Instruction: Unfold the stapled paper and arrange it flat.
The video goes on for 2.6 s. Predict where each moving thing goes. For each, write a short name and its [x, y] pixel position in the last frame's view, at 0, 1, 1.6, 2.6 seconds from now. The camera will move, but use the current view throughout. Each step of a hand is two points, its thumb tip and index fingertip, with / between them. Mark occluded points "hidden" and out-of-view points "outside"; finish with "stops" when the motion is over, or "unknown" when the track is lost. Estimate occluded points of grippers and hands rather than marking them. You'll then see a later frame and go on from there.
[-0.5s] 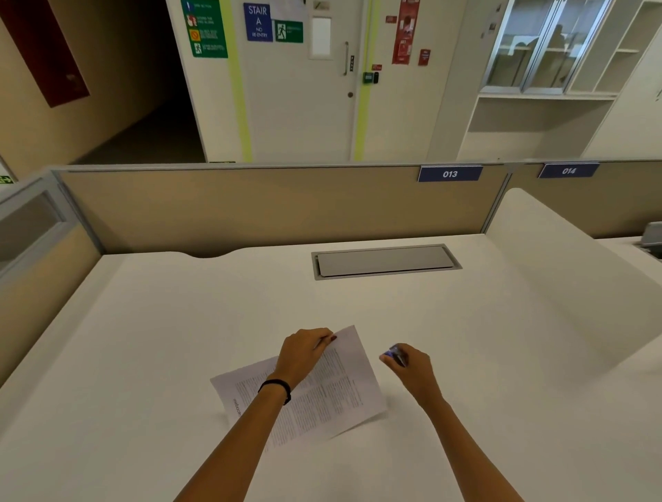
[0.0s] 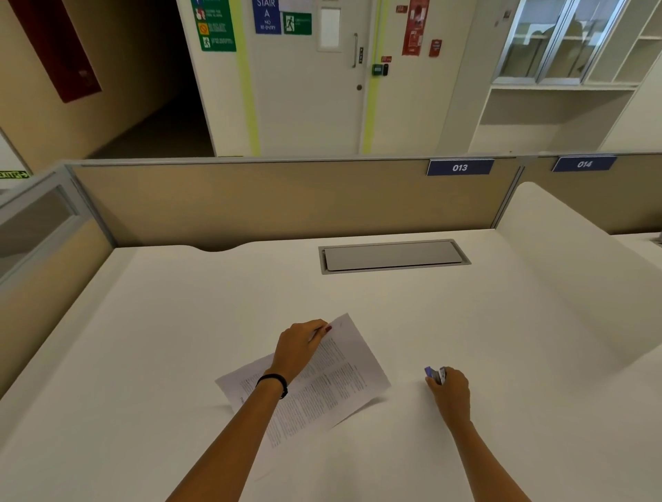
stapled printed paper: [308, 385] [291, 374] [285, 359] [279, 292]
left hand: [327, 326]/[329, 331] [268, 312]/[273, 326] [274, 316]/[268, 300] [283, 304]/[272, 284]
right hand: [431, 376]/[444, 387] [381, 368]/[377, 343] [314, 361]/[308, 342] [299, 294]/[296, 278]

